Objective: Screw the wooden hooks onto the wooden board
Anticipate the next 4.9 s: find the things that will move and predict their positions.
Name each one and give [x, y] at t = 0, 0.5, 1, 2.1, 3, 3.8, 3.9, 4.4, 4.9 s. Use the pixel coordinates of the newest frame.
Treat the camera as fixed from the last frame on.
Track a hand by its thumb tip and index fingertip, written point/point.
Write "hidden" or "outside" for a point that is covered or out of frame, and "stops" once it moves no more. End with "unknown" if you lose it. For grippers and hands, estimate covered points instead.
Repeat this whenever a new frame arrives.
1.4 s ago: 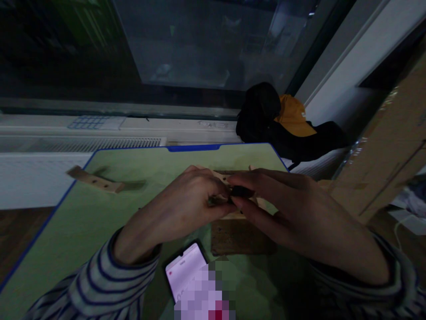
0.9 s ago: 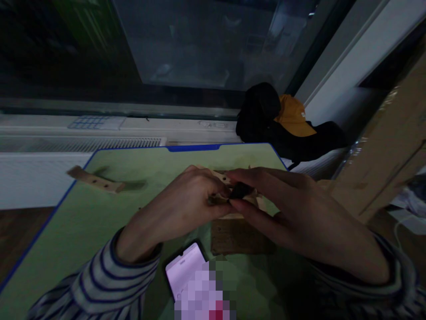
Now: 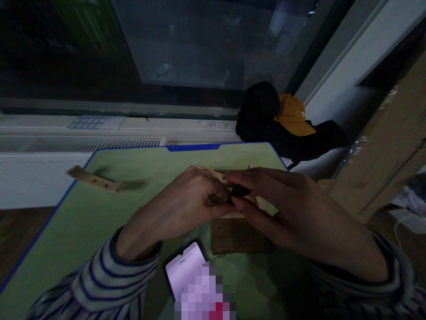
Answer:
right hand: [240, 207]/[224, 178] [238, 202]/[225, 184] [240, 206]/[224, 183] [239, 204]/[222, 183] [238, 205]/[222, 183] [238, 206]/[223, 188] [238, 203]/[225, 186] [236, 207]/[221, 182] [237, 203]/[225, 188]

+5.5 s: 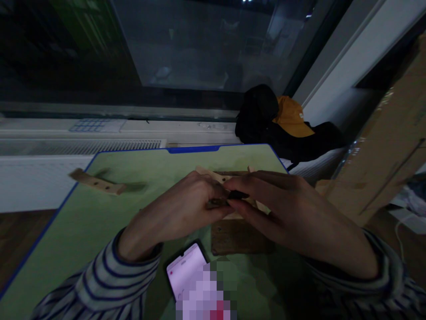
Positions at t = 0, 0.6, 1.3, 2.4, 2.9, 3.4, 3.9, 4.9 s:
right hand: [237, 206]/[223, 190] [235, 210]/[221, 180] [236, 205]/[226, 189] [234, 208]/[219, 185] [235, 208]/[222, 189] [236, 210]/[218, 183] [234, 207]/[223, 190] [235, 208]/[219, 187]

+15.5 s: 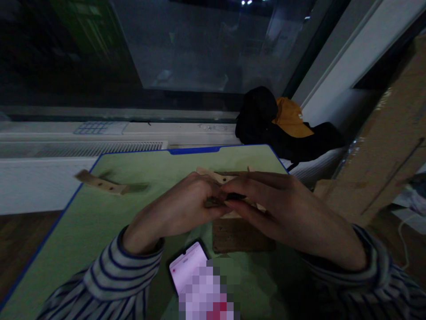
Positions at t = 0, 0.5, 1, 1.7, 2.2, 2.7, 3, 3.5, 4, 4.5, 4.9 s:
left hand: [230, 208]/[236, 208] [233, 209]/[227, 209] [228, 207]/[233, 211] [233, 208]/[235, 214] [235, 208]/[231, 208] [233, 208]/[235, 211] [234, 209]/[227, 208] [230, 208]/[234, 210] [231, 207]/[232, 207] [232, 207]/[226, 209] [228, 207]/[230, 211]
right hand: [234, 206]/[220, 191] [232, 206]/[223, 190] [233, 205]/[224, 189] [231, 204]/[221, 186] [234, 205]/[219, 181] [233, 202]/[223, 185] [234, 208]/[218, 181] [234, 204]/[223, 188] [235, 204]/[219, 188] [234, 206]/[219, 182] [233, 204]/[220, 189]

